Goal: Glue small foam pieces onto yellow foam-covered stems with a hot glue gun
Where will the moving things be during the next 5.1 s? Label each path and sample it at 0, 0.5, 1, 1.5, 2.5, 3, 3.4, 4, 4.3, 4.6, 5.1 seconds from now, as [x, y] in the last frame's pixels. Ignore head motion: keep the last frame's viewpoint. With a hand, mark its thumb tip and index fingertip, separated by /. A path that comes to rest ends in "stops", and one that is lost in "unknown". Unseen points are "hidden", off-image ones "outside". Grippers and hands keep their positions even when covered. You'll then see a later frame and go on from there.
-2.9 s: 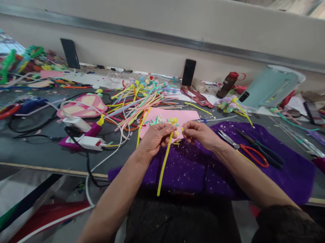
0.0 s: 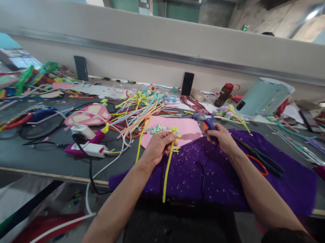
blue hot glue gun: [207, 122] [213, 127] [211, 132] [205, 129] [200, 133] [200, 134] [199, 134] stops
left hand: [177, 136]/[175, 142] [173, 132]/[172, 139] [171, 132]/[170, 138] [171, 132]/[170, 138] [172, 132]/[171, 139] [173, 132]/[172, 139] stops
right hand: [207, 132]/[206, 130] [206, 138]/[206, 131] [215, 147]/[201, 133] [203, 143]/[202, 138] [198, 144]/[195, 139] [198, 145]/[197, 137] [198, 145]/[197, 136] [197, 145]/[197, 136] [196, 146]/[198, 142] [196, 146]/[198, 143] [196, 147]/[198, 140]

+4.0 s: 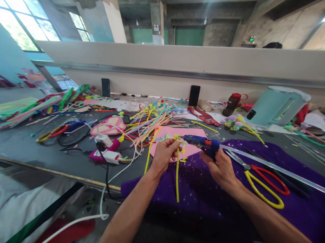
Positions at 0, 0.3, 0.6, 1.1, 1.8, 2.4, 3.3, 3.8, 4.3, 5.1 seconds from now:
blue hot glue gun: [205, 144] [203, 144] [203, 145] [204, 145] [205, 144] [206, 144] [206, 144] [211, 135] [222, 129] [213, 139]
right hand: [203, 155]/[204, 146] [203, 156]/[205, 152] [203, 156]/[205, 152] [203, 157]/[205, 150] [204, 155]/[203, 146] [204, 155]/[205, 146] [204, 154]/[204, 146] [214, 143]/[208, 142] [217, 137]/[211, 136] [212, 146]/[209, 155]

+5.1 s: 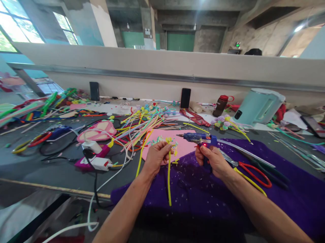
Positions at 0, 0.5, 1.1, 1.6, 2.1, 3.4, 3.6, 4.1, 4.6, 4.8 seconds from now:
blue hot glue gun: [201, 140] [200, 141] [200, 145] [198, 146] [197, 146] [195, 148] [197, 147] [198, 147] [197, 148] [195, 149]
right hand: [200, 147]/[198, 156] [200, 148]/[199, 158] [197, 153]/[200, 166] [195, 155]/[197, 169] [194, 155]/[197, 169] [192, 157]/[197, 169] stops

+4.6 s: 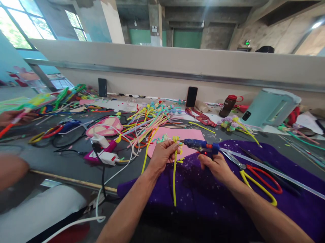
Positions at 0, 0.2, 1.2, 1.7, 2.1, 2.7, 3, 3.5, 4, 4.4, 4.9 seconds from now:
yellow stem with flower head: [175, 171] [174, 171] [173, 171] [174, 172] [175, 172] [177, 181] [172, 182] [168, 184] [164, 181] stops
left hand: [180, 144]/[179, 150] [180, 144]/[179, 150] [178, 143]/[178, 151] [179, 144]/[179, 151] [181, 145]/[180, 151] [188, 152]/[188, 158] [189, 155]/[190, 161] [192, 162]/[192, 168] [193, 165]/[191, 170] stops
right hand: [199, 156]/[203, 168] [199, 157]/[203, 168] [202, 146]/[204, 151] [206, 143]/[208, 150] [207, 143]/[211, 145] [192, 155]/[191, 155] [203, 151]/[201, 152] [203, 158]/[200, 158] [201, 161]/[198, 162] stops

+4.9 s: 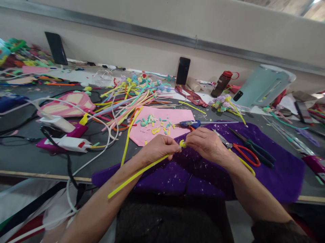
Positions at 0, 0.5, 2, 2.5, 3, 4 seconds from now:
yellow stem with flower head: [147, 168] [160, 166] [165, 165] [164, 162] [156, 168] [152, 172]
left hand: [181, 149]/[179, 154] [179, 140]/[177, 145] [181, 141]/[176, 145] [178, 137]/[174, 142] [182, 150]/[181, 153] [183, 150]/[185, 154]
right hand: [190, 144]/[186, 147] [202, 132]/[195, 127] [184, 139]/[186, 143] [182, 141]/[181, 143] [192, 134]/[188, 137] [189, 143]/[189, 146]

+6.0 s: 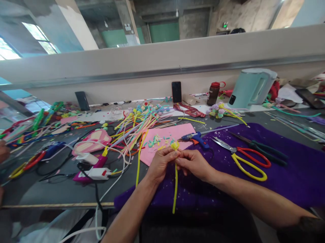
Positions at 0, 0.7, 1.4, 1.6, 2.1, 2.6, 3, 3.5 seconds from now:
yellow stem with flower head: [176, 176] [165, 169] [159, 168] [153, 165] [152, 166] [154, 168] [160, 172] [167, 175]
small yellow foam piece: hidden hidden hidden hidden hidden [165, 144] [173, 146] [173, 148]
left hand: [179, 154]/[181, 158] [166, 146]/[165, 150] [160, 145]/[161, 149] [151, 143]/[153, 146] [150, 143]/[152, 145] [154, 144]/[155, 149] [162, 146]/[163, 151] [167, 147]/[168, 152]
right hand: [176, 161]/[179, 166] [188, 148]/[191, 152] [180, 149]/[179, 150] [179, 146]/[178, 147] [165, 149]/[164, 148] [167, 145]/[166, 144] [172, 150]/[172, 147] [174, 146]/[174, 145]

